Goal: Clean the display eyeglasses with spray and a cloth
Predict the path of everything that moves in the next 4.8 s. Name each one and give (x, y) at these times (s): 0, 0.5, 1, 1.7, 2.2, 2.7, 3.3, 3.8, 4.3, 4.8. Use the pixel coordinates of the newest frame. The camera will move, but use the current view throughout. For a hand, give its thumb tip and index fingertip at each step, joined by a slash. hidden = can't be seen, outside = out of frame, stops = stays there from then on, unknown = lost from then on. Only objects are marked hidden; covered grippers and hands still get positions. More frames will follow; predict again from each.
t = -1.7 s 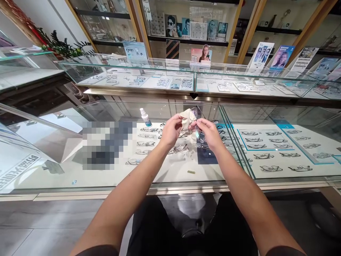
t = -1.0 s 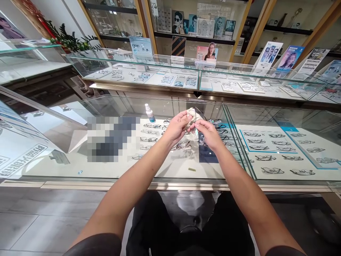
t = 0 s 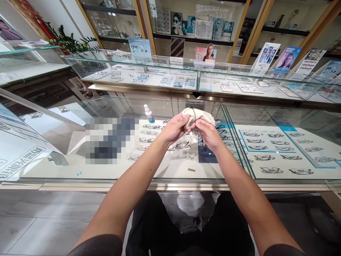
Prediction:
cream cleaning cloth: (196, 117) (193, 118) (189, 116) (193, 116) (193, 119) (191, 120) (191, 121) (191, 117) (196, 130) (194, 130)
thin half-rim eyeglasses with tag: (194, 125) (193, 127) (192, 123) (194, 124) (194, 125) (193, 128) (193, 128) (207, 117) (201, 116) (199, 116)
left hand: (193, 116)/(192, 120) (194, 115)/(191, 118) (189, 114)/(188, 114) (198, 120)/(193, 119) (189, 112)/(191, 122) (190, 112)/(188, 122) (192, 113)/(190, 122) (187, 110)/(191, 116) (199, 121)/(201, 127) (203, 125)/(200, 126)
right hand: (195, 122)/(192, 128) (191, 125)/(189, 132) (193, 124)/(190, 131) (194, 123)/(190, 130) (195, 125)/(192, 130) (191, 127)/(188, 133) (190, 128)/(188, 133) (208, 116)/(203, 121) (203, 117)/(198, 121) (199, 119)/(193, 120)

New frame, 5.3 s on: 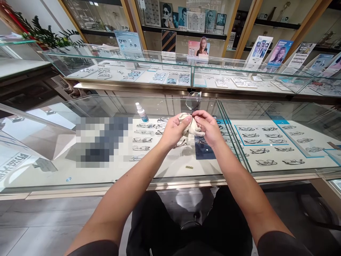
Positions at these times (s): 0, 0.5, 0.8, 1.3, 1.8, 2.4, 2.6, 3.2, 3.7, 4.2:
cream cleaning cloth: (189, 127) (189, 128) (186, 125) (187, 128) (188, 129) (187, 120) (186, 121) (183, 125) (191, 124) (193, 128)
thin half-rim eyeglasses with tag: (193, 112) (196, 110) (191, 107) (193, 110) (197, 112) (187, 106) (186, 106) (188, 107) (193, 110) (197, 114)
left hand: (193, 116)/(190, 122) (193, 119)/(188, 122) (189, 115)/(184, 119) (189, 116)/(185, 123) (191, 120)/(188, 124) (190, 116)/(187, 117) (190, 116)/(184, 116) (185, 111)/(181, 120) (192, 119)/(191, 122) (193, 116)/(189, 128)
right hand: (194, 117)/(193, 116) (192, 120)/(196, 117) (194, 118)/(196, 117) (196, 120)/(199, 119) (196, 120)/(201, 120) (197, 122)/(198, 116) (197, 122)/(198, 115) (193, 123)/(196, 118) (197, 115)/(195, 116) (196, 115)/(198, 118)

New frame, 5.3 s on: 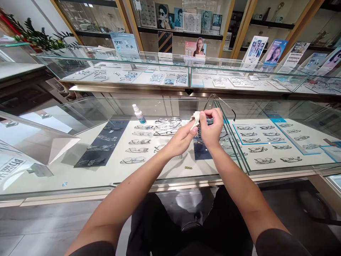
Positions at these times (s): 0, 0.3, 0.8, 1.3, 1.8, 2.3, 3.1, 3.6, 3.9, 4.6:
cream cleaning cloth: (196, 119) (169, 126) (124, 140) stops
thin half-rim eyeglasses with tag: (213, 110) (216, 104) (199, 107) (187, 118) (188, 116) (187, 111) (196, 39) (195, 52) (193, 55) (194, 55)
left hand: (198, 127)/(205, 122) (167, 109)/(166, 118) (143, 110)/(134, 113) (193, 126)/(183, 107) (187, 122)/(175, 106) (182, 115)/(168, 103) (190, 57)/(156, 19) (189, 64)/(171, 36) (194, 67)/(167, 36) (190, 66)/(166, 36)
right hand: (203, 111)/(203, 117) (214, 105)/(214, 110) (207, 110)/(207, 113) (196, 119)/(196, 124) (198, 119)/(203, 108) (191, 119)/(201, 108) (211, 59)/(228, 34) (212, 66)/(227, 38) (211, 72)/(222, 47) (212, 71)/(221, 49)

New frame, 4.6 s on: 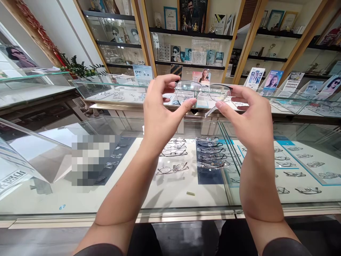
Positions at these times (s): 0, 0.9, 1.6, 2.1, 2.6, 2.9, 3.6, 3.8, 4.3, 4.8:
thin half-rim eyeglasses with tag: (202, 93) (207, 92) (207, 94) (207, 93) (210, 91) (211, 92) (205, 95) (205, 94) (206, 94) (209, 92)
left hand: (198, 102)/(180, 80) (200, 100)/(186, 84) (201, 101)/(187, 85) (201, 100)/(186, 84) (201, 102)/(189, 87) (200, 102)/(188, 88) (202, 103)/(183, 85) (202, 104)/(183, 84) (200, 103)/(184, 82) (200, 100)/(187, 86)
right hand: (217, 104)/(225, 88) (225, 101)/(230, 81) (224, 102)/(226, 83) (225, 102)/(226, 85) (225, 102)/(231, 83) (226, 101)/(233, 81) (221, 104)/(225, 89) (221, 105)/(225, 88) (223, 104)/(230, 88) (224, 101)/(233, 85)

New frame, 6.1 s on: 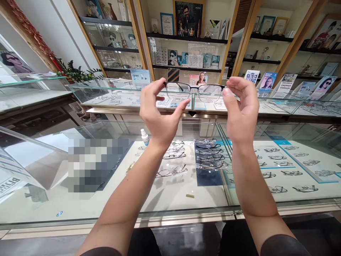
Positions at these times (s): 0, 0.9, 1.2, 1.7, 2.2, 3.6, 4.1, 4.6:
thin half-rim eyeglasses with tag: (194, 92) (195, 94) (198, 101) (197, 110) (200, 103) hidden hidden hidden
left hand: (191, 101)/(168, 79) (190, 104)/(170, 78) (193, 107)/(177, 81) (199, 119)/(192, 89) (191, 100)/(183, 97) (172, 162)/(172, 163) (170, 164)/(170, 163) (172, 156)/(172, 156)
right hand: (218, 95)/(222, 75) (227, 90)/(213, 87) (224, 93)/(217, 87) (202, 111)/(204, 116) (203, 104)/(203, 109) (203, 130)/(213, 141) (201, 137)/(201, 135) (198, 138)/(199, 137)

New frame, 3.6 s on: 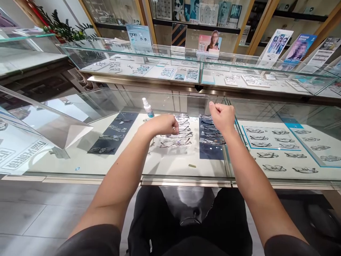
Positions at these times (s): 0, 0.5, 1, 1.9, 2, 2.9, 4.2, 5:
black-framed eyeglasses: (180, 131) (180, 131) (177, 129) (195, 109) (195, 110) (196, 118) (197, 111) (195, 111)
left hand: (175, 135)/(176, 136) (173, 136)/(173, 136) (175, 129)/(175, 129) (194, 112)/(192, 113) (195, 112)/(192, 114) (190, 119)/(190, 120) (190, 115)/(189, 115) (192, 114)/(188, 115)
right hand: (211, 103)/(221, 115) (208, 111)/(208, 109) (204, 112)/(205, 111) (194, 113)/(196, 113) (192, 114)/(195, 116) (192, 114)/(195, 121) (197, 109)/(196, 117) (195, 109)/(195, 117)

